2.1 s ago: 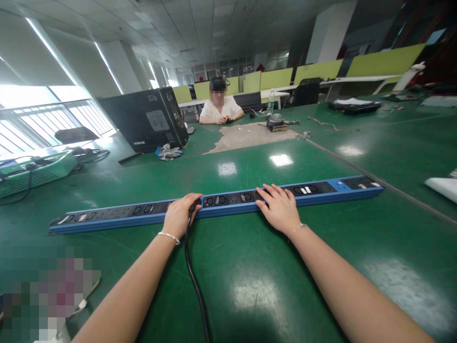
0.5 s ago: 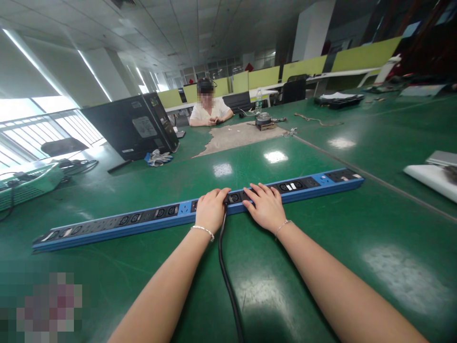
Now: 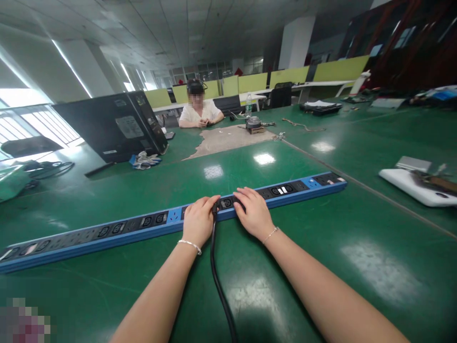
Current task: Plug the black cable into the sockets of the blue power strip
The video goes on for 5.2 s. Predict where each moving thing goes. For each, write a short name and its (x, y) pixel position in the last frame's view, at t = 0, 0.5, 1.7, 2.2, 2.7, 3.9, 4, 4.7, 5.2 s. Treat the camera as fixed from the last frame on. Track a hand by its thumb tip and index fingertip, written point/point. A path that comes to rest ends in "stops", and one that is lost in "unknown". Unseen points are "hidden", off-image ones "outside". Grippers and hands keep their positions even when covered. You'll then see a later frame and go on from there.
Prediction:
black power cable with plug: (214, 267) (219, 271) (219, 269) (316, 261) (308, 263) (361, 261) (357, 263) (384, 250) (376, 257)
left hand: (213, 208)/(219, 198) (207, 215)/(205, 197) (209, 213)/(205, 201) (216, 218)/(205, 200) stops
right hand: (234, 204)/(231, 195) (212, 214)/(209, 197) (210, 203)/(215, 201) (255, 179)/(262, 181) (263, 188)/(269, 189) (300, 179)/(305, 182) (299, 181)/(305, 183) (318, 160)/(322, 165) (311, 177)/(316, 181)

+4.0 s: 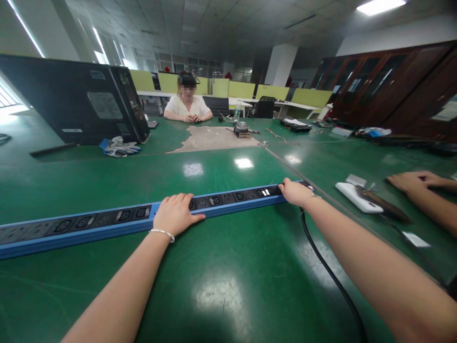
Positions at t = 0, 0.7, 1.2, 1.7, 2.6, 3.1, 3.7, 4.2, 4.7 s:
black power cable with plug: (318, 255) (338, 244) (331, 250) (328, 253) (322, 255) (323, 257) (319, 256) (303, 239) (280, 246)
right hand: (280, 185)/(284, 188) (298, 168)/(300, 174) (290, 183)/(293, 187) (289, 185)/(292, 187) (282, 182)/(285, 185) (280, 183)/(284, 186) (280, 185)/(284, 188) (295, 174)/(299, 178) (255, 187)/(256, 192)

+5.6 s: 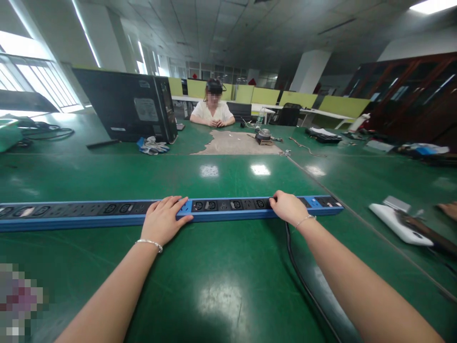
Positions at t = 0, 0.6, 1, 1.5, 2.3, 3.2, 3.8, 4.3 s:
black power cable with plug: (292, 261) (251, 263) (249, 261) (246, 265) (234, 262) (227, 250) (177, 270) (181, 271)
left hand: (190, 215)/(187, 199) (191, 215)/(188, 199) (192, 216)/(188, 199) (191, 215)/(188, 199) (219, 214)/(219, 197) (220, 186)/(221, 173) (188, 206)/(190, 198) (188, 211)/(190, 201)
right hand: (274, 198)/(276, 201) (228, 196)/(228, 198) (228, 195)/(228, 198) (225, 198)/(225, 198) (243, 204)/(240, 198) (243, 205)/(239, 197) unknown

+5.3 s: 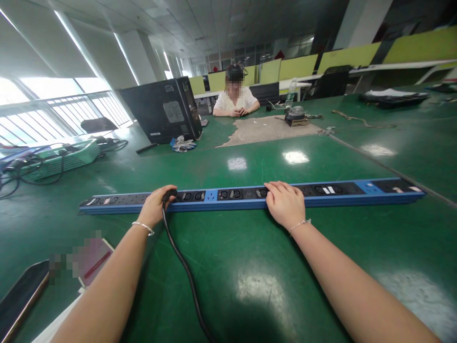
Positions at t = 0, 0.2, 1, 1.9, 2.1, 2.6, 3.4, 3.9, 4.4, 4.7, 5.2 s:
black power cable with plug: (181, 259) (181, 261) (181, 260) (203, 254) (200, 254) (206, 257) (237, 253) (244, 252) (250, 258) stops
left hand: (174, 196)/(175, 189) (175, 197)/(177, 191) (177, 201)/(178, 193) (211, 193)/(212, 185) (210, 194)/(212, 186) (214, 198)/(215, 190) (250, 192)/(249, 182) (251, 190)/(251, 183) (255, 196)/(255, 188) (249, 200)/(254, 186) (242, 201)/(240, 187)
right hand: (270, 193)/(265, 185) (270, 192)/(265, 185) (270, 192)/(265, 185) (270, 193)/(265, 185) (270, 192)/(265, 185) (270, 192)/(265, 185) (269, 192)/(265, 185) (269, 193)/(265, 185) (270, 192)/(265, 185) (258, 192)/(254, 187) (250, 190)/(249, 191)

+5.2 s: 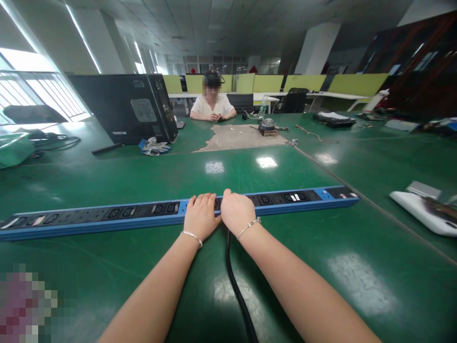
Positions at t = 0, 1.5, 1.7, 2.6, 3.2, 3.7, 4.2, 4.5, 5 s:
black power cable with plug: (229, 269) (315, 265) (307, 267) (363, 269) (371, 275) (377, 280) (374, 280) (375, 283) (382, 279)
left hand: (219, 210)/(217, 196) (228, 214)/(217, 196) stops
right hand: (227, 200)/(226, 200) (283, 192)/(284, 192) (279, 194)/(282, 193) (320, 175)/(325, 175) (316, 186)/(323, 187) (313, 188)/(322, 189) (311, 190)/(318, 190) (311, 190)/(318, 191) unknown

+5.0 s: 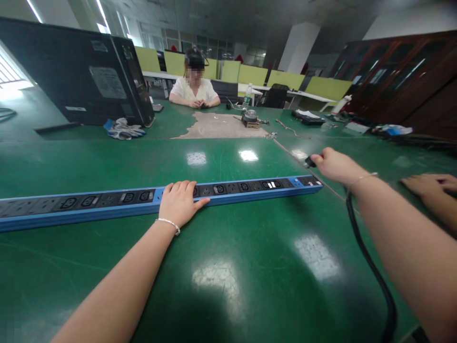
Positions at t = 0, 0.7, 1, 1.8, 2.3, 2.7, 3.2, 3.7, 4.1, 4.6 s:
black power cable with plug: (336, 250) (343, 246) (340, 253) (338, 253) (339, 253) (332, 253) (331, 253) (319, 251) (338, 243) (299, 251)

